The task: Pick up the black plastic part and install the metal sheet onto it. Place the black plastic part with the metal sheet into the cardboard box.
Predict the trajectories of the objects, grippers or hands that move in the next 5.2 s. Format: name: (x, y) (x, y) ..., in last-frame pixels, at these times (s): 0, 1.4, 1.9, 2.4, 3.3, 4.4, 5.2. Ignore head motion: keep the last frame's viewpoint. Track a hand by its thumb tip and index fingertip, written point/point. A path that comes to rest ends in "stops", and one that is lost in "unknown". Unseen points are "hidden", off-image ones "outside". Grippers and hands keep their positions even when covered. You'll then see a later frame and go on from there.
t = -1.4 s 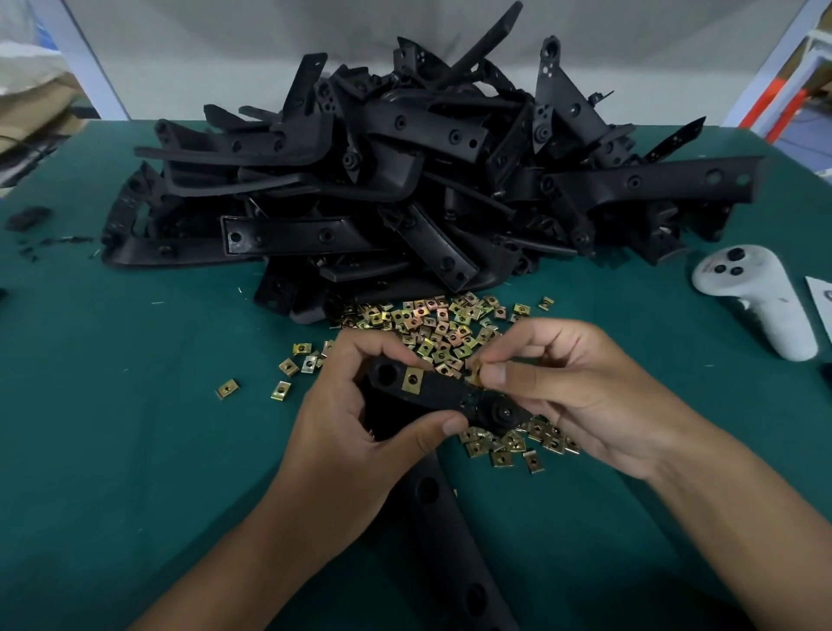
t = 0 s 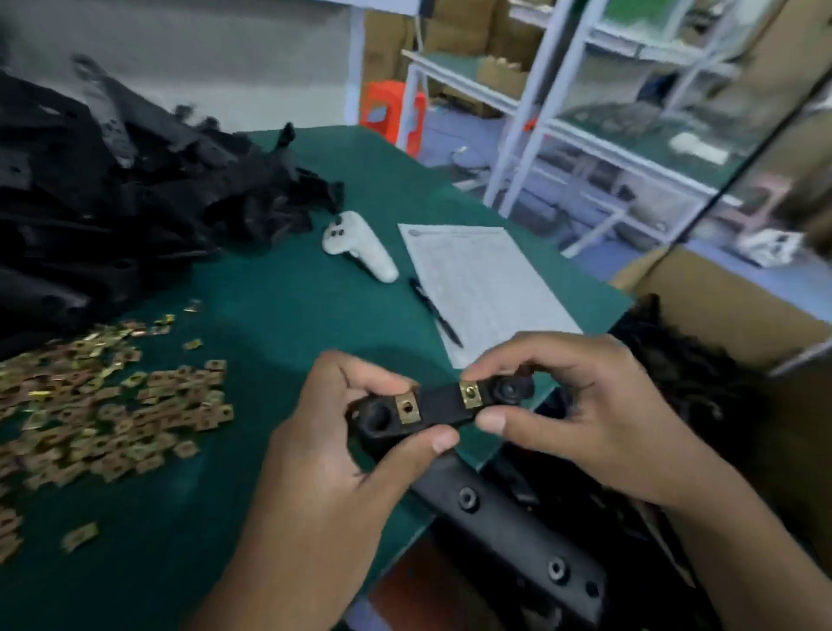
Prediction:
black plastic part: (39, 299) (24, 291) outside outside outside (22, 520) (21, 549)
brass metal clip: hidden hidden hidden hidden (101, 373) (69, 389) (54, 450)
left hand: (448, 447)/(402, 397) outside outside outside outside (63, 485)/outside (69, 497)/(12, 459)
right hand: (470, 409)/(463, 376) (14, 315)/(59, 289) (79, 270)/(106, 293) (102, 466)/(80, 413) (108, 371)/(98, 373) (65, 392)/(55, 403) (60, 429)/(51, 441)

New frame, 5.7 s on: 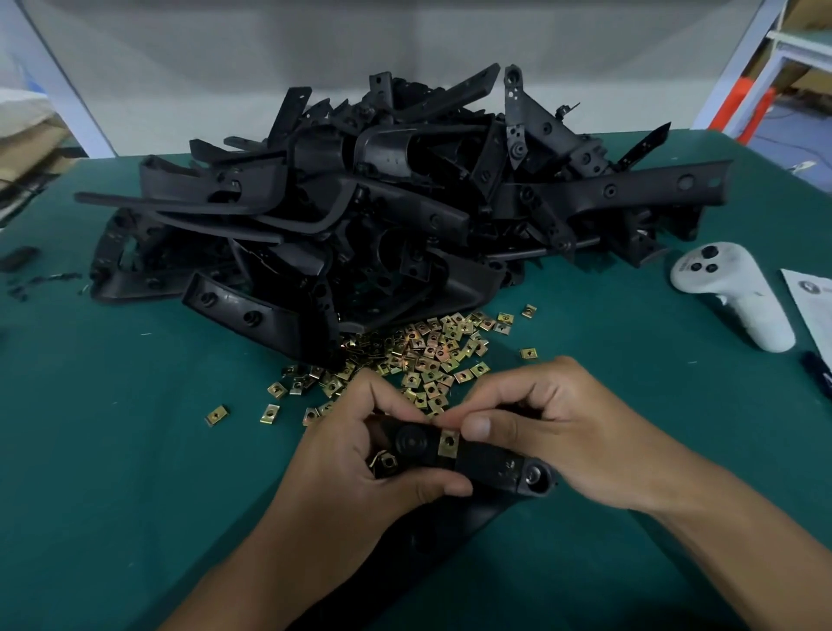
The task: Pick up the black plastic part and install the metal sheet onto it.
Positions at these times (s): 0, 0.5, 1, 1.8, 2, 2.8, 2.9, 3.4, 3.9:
black plastic part: (429, 518) (436, 508) (423, 469) (422, 494) (432, 493) (427, 502) (428, 506) (425, 501) (411, 472)
brass metal clip: (449, 445) (441, 439) (402, 392) (399, 418) (406, 430) (411, 437) (413, 440) (410, 431) (389, 405)
brass metal clip: hidden hidden hidden (490, 372) (476, 394) (469, 425) (471, 433) (470, 436) (448, 403)
left hand: (475, 496)/(417, 429) (474, 475)/(453, 416) (438, 417)/(413, 360) (455, 477)/(424, 408) (463, 476)/(436, 411) (466, 478)/(440, 400) (468, 480)/(443, 406) (466, 470)/(434, 408) (444, 447)/(409, 391)
right hand: (461, 419)/(434, 422) (495, 375)/(452, 362) (508, 377)/(467, 334) (498, 365)/(465, 361) (484, 384)/(470, 381) (473, 416)/(473, 418) (472, 422)/(473, 424) (475, 407)/(466, 422) (461, 453)/(441, 395)

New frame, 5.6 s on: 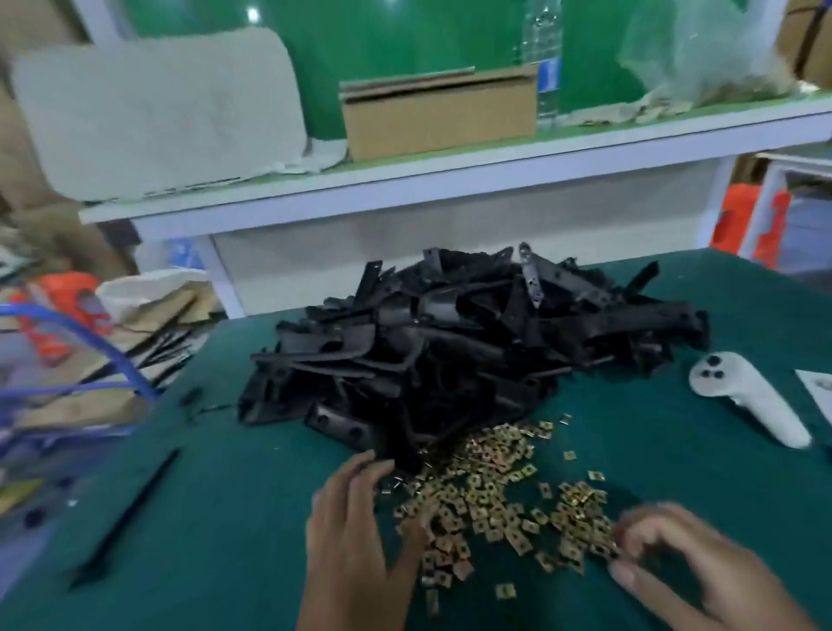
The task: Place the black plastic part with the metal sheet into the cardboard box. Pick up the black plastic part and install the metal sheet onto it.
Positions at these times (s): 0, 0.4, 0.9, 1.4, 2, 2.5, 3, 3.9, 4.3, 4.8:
black plastic part: (397, 364) (407, 363) (416, 413) (440, 474) (442, 491) (448, 504) (464, 519) (485, 540) (496, 558) (502, 569)
brass metal clip: hidden hidden hidden hidden hidden (522, 485) (522, 436) (518, 446) (513, 458) (499, 502)
left hand: (444, 520)/(419, 474) (393, 445)/(406, 453) (425, 456)/(355, 401) (440, 465)/(433, 457) (434, 465)/(444, 452) (441, 481)/(439, 463) (461, 485)/(458, 467) (488, 507)/(479, 484) (498, 526)/(491, 497) (505, 536)/(499, 524)
right hand: (627, 551)/(621, 535) (403, 363)/(390, 336) (452, 384)/(447, 383) (486, 505)/(477, 472) (499, 483)/(493, 473) (520, 500)/(527, 494) (523, 438)/(505, 431) (519, 449)/(513, 451) (516, 446)/(514, 461) (498, 494)/(493, 487)

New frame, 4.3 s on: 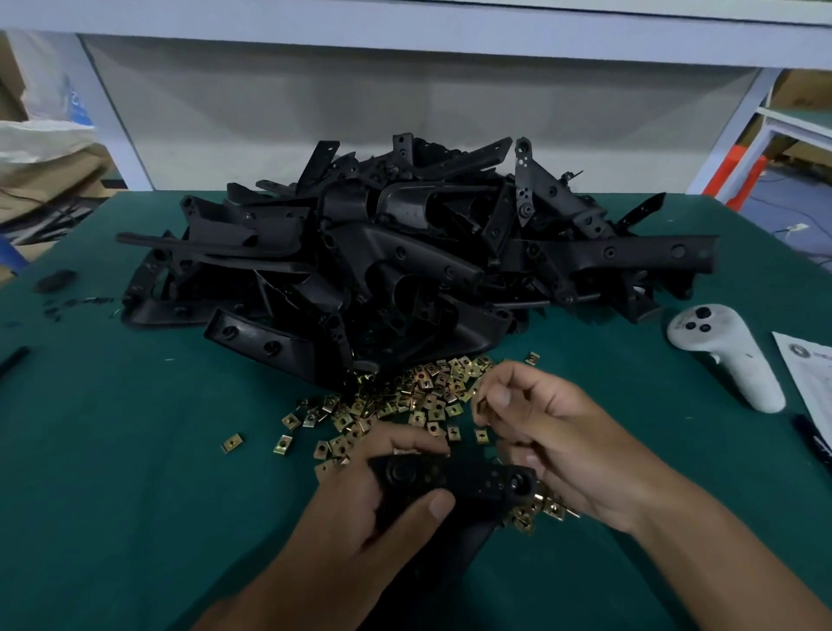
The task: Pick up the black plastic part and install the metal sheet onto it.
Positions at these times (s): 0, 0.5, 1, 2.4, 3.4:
black plastic part: (445, 536) (451, 550) (452, 554) (390, 463) (425, 523)
brass metal clip: (482, 407) (458, 463) (462, 469) (337, 398) (401, 455)
left hand: (454, 498)/(448, 455) (463, 513)/(454, 490) (468, 519)/(453, 490) (394, 428)/(395, 390) (450, 486)/(444, 458)
right hand: (490, 393)/(482, 410) (458, 453)/(452, 443) (460, 456)/(458, 455) (499, 385)/(473, 375) (479, 405)/(464, 399)

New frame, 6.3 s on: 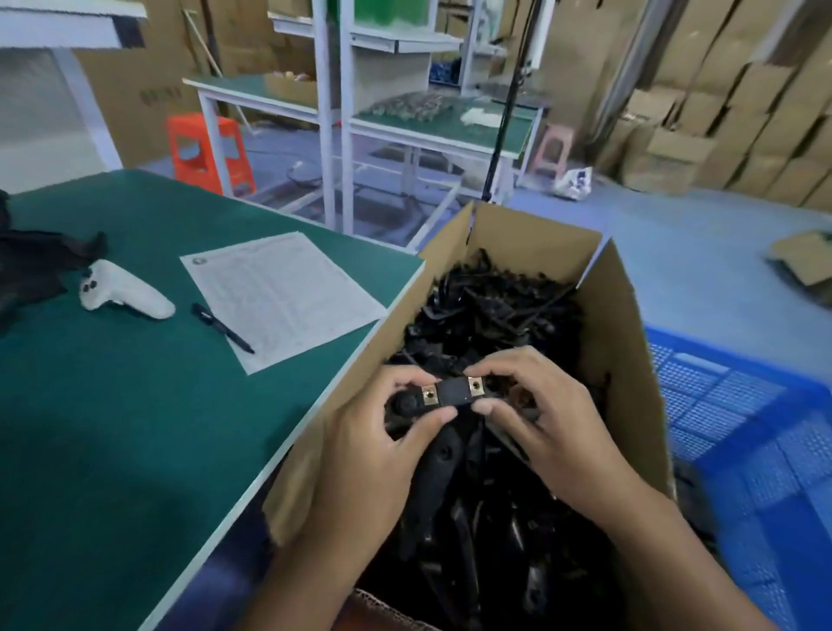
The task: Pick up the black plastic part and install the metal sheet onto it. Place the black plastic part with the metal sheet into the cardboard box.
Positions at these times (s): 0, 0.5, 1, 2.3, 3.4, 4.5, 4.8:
left hand: (450, 408)/(434, 376) (108, 466)/(110, 453) outside outside outside outside outside

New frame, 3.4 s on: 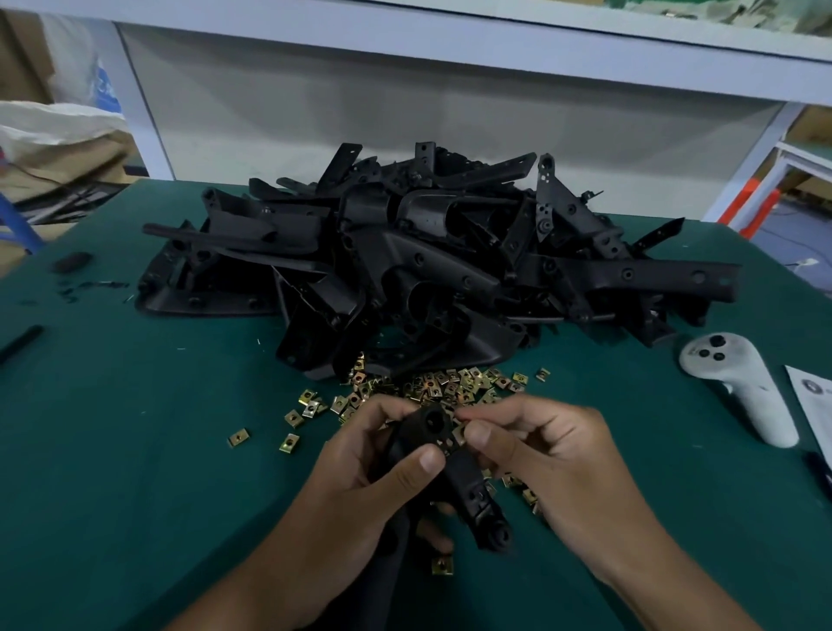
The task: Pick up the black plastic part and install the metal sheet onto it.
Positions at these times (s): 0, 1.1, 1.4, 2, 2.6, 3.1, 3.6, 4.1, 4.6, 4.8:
black plastic part: (403, 507) (372, 466) (395, 476) (398, 482) (392, 508) (388, 518) (386, 518) (386, 517) (379, 540) (387, 527)
brass metal clip: (458, 435) (390, 393) (415, 405) (401, 401) hidden hidden hidden hidden hidden hidden
brass metal clip: hidden hidden hidden (479, 412) (464, 427) (446, 442) (446, 448) (443, 438) (447, 472) (446, 439)
left hand: (446, 448)/(430, 435) (377, 417)/(379, 383) (435, 443)/(416, 396) (457, 491)/(425, 403) (443, 463)/(422, 467) (444, 455)/(428, 464) (441, 461)/(430, 470) (441, 463)/(424, 476) (443, 501)/(416, 506) (445, 489)/(419, 493)
right hand: (474, 434)/(457, 416) (463, 463)/(444, 437) (466, 449)/(454, 438) (489, 412)/(463, 399) (469, 432)/(460, 415) (457, 448)/(454, 426) (444, 459)/(442, 421) (460, 435)/(442, 409) (460, 450)/(439, 447) (456, 437)/(438, 423)

